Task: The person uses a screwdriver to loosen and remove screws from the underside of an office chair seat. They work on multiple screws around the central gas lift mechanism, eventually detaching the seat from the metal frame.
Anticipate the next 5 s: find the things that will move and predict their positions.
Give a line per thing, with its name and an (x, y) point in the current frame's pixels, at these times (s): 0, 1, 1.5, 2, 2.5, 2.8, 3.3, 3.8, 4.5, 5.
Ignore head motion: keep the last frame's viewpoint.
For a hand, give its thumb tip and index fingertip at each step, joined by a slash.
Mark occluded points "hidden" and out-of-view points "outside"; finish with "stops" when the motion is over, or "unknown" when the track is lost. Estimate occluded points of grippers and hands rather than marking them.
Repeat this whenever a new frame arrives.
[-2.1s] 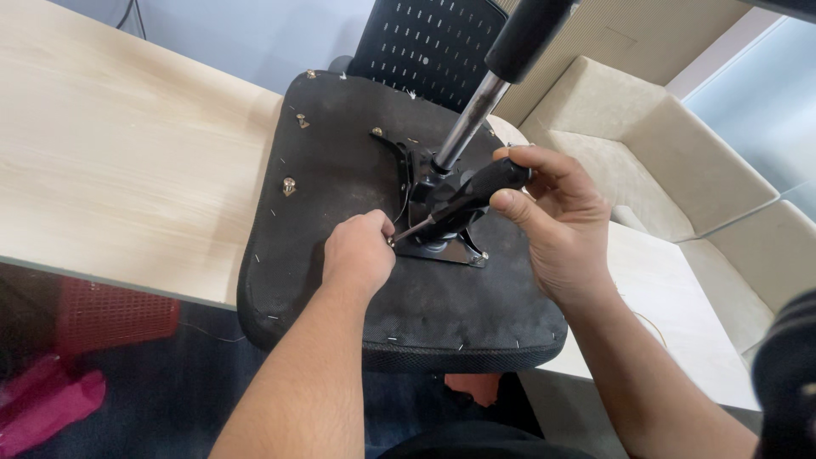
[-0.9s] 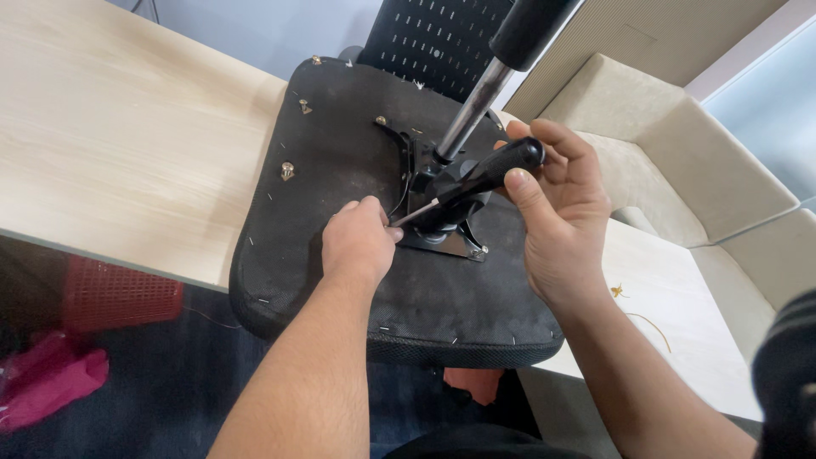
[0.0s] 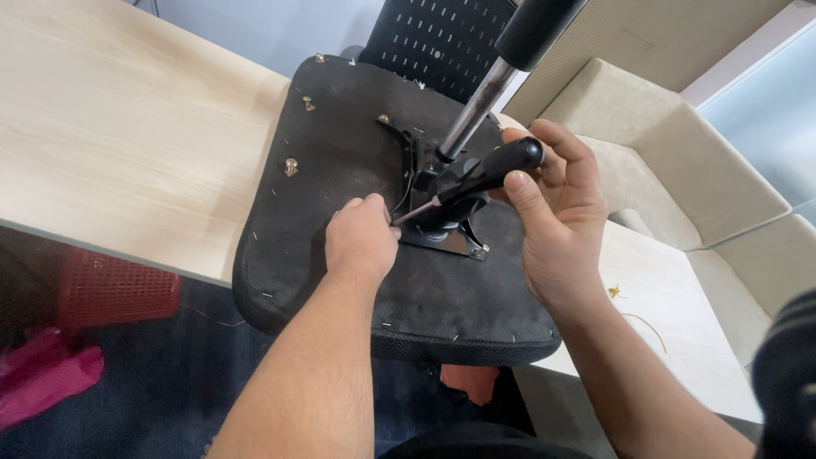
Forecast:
black-handled screwdriver: (476, 179) (473, 178) (479, 181) (483, 183) (487, 184) (485, 183) (484, 183) (481, 194) (472, 190) (473, 184)
right hand: (515, 178)/(536, 129) (499, 178)/(519, 130) (502, 183)/(526, 131) (524, 178)/(546, 133) (524, 176)/(547, 137) (526, 173)/(542, 134) (513, 181)/(538, 126) (519, 194)/(547, 146) (506, 186)/(526, 142) (506, 178)/(529, 132)

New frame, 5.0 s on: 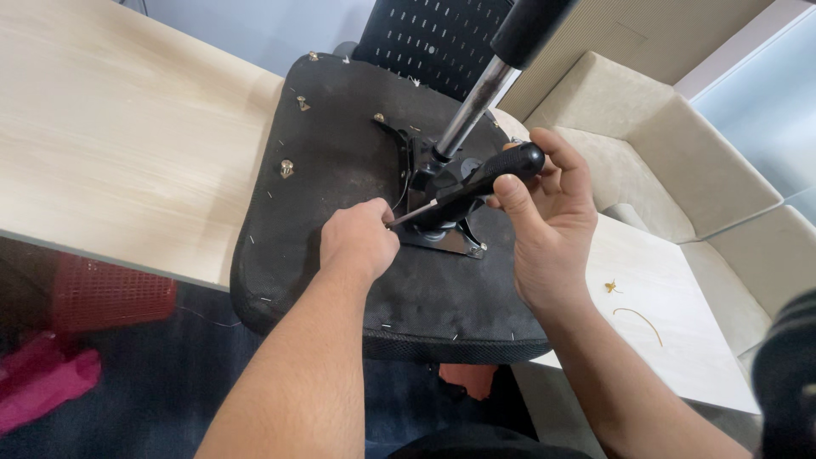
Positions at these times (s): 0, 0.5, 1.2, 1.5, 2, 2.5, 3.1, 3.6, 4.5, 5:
black-handled screwdriver: (473, 184) (476, 188) (499, 191) (546, 194) (569, 205) (585, 209) (586, 208) (587, 210) (576, 207) (578, 205)
small silver screw: hidden hidden (385, 223) (358, 205) (362, 208) stops
left hand: (384, 238)/(389, 224) (381, 240)/(382, 226) (385, 227)/(383, 221) (358, 216)/(358, 197) (366, 230)/(370, 207) (418, 245)/(422, 214) (461, 279)/(477, 240) (458, 284)/(474, 245) (462, 273)/(474, 237) (465, 272)/(475, 243)
right hand: (506, 177)/(528, 131) (517, 172)/(531, 136) (560, 180)/(574, 144) (618, 186)/(638, 159) (636, 198)/(660, 176) (654, 198)/(675, 174) (649, 194)/(674, 172) (648, 192)/(669, 169) (631, 187)/(641, 161) (637, 184)/(649, 158)

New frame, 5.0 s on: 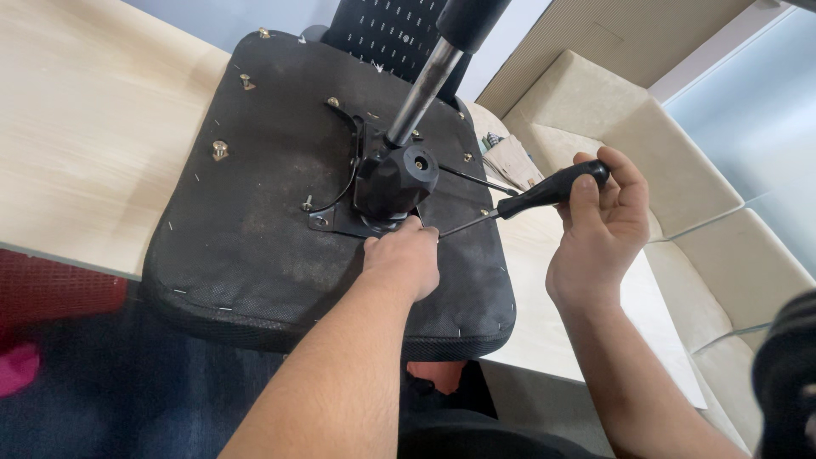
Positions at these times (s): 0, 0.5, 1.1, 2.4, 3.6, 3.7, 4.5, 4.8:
black-handled screwdriver: (529, 199) (536, 203) (532, 200) (510, 197) (516, 185) (516, 185) (513, 192) (514, 193)
left hand: (418, 267)/(432, 237) (425, 256)/(433, 243) (423, 234)/(427, 236) (423, 235)/(428, 230) (506, 208)/(498, 178) (504, 208)/(497, 179) (489, 216)/(487, 199) (486, 213)/(493, 196)
right hand: (587, 179)/(599, 152) (593, 188)/(608, 160) (589, 186)/(600, 157) (551, 183)/(551, 152) (551, 178)/(557, 145) (547, 175)/(552, 145) (563, 179)/(564, 154) (564, 179)/(572, 150)

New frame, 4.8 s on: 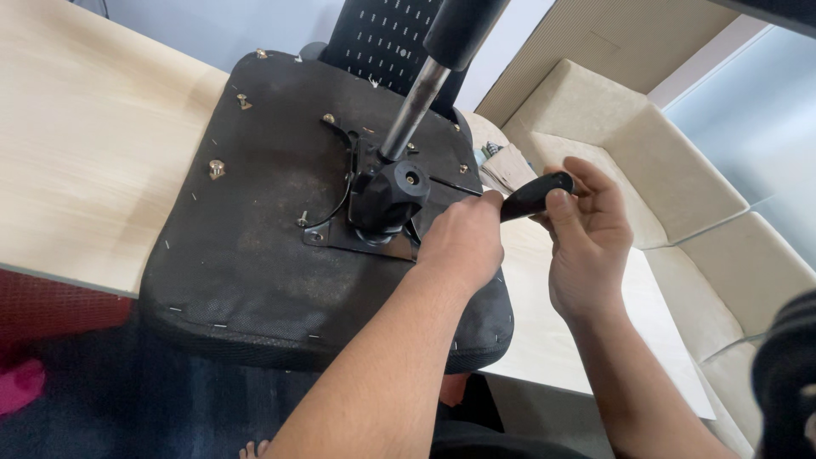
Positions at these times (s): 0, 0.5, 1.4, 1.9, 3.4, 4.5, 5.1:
left hand: (484, 227)/(491, 211) (481, 230)/(486, 209) (487, 232)/(491, 208) (488, 231)/(488, 212) (482, 225)/(483, 206) (488, 220)/(489, 196) (497, 238)/(498, 200)
right hand: (559, 194)/(567, 166) (555, 192)/(555, 165) (553, 191)/(550, 164) (557, 196)/(556, 164) (566, 195)/(560, 168) (559, 187)/(554, 163) (571, 192)/(573, 173)

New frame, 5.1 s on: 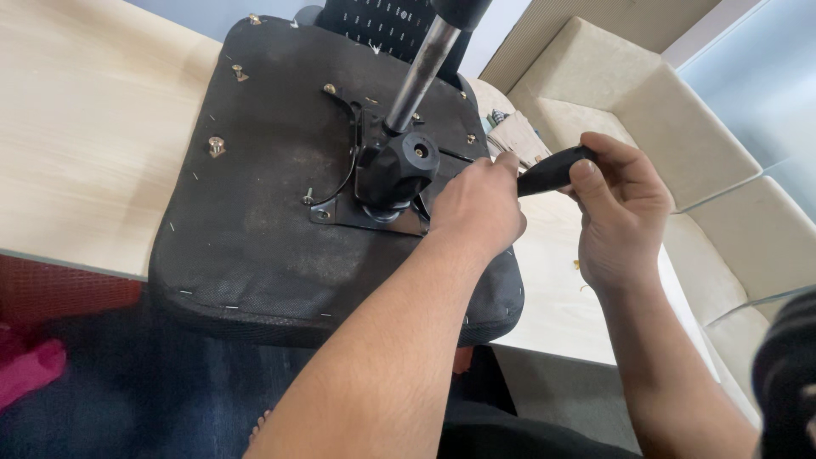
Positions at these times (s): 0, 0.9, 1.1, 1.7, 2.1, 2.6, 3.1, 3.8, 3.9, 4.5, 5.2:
left hand: (503, 210)/(504, 171) (516, 203)/(502, 172) (507, 208)/(507, 174) (491, 201)/(496, 177) (505, 206)/(497, 177) (504, 209)/(497, 180) (505, 208)/(489, 179) (506, 209)/(492, 183) (510, 218)/(484, 186) (502, 208)/(488, 175) (503, 203)/(500, 173)
right hand: (582, 160)/(584, 139) (579, 161)/(574, 136) (576, 159)/(575, 136) (574, 154)/(566, 131) (570, 157)/(570, 132) (571, 162)/(574, 133) (564, 162)/(566, 128) (566, 170)/(572, 139) (557, 170)/(565, 140) (555, 163)/(561, 132) (575, 162)/(576, 131)

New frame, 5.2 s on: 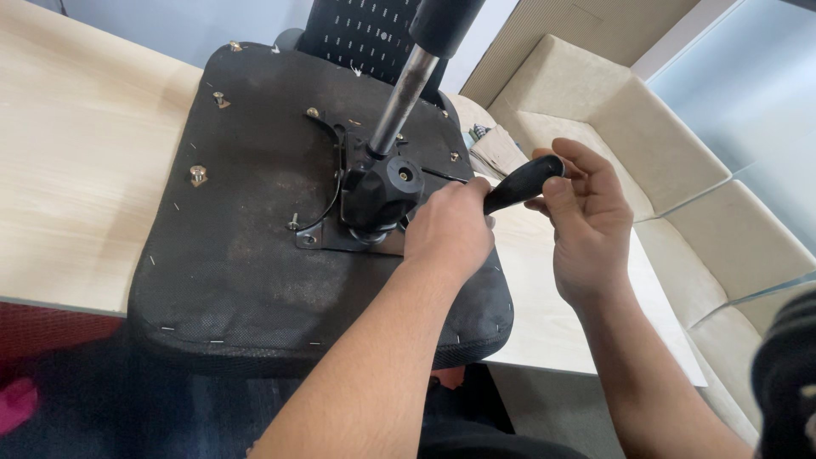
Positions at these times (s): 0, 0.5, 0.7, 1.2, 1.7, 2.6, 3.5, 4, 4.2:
left hand: (489, 221)/(484, 191) (489, 227)/(482, 203) (486, 230)/(472, 196) (493, 232)/(467, 203) (495, 237)/(465, 201) (489, 225)/(475, 204) (492, 223)/(481, 202) (490, 229)/(479, 196) (486, 231)/(466, 191)

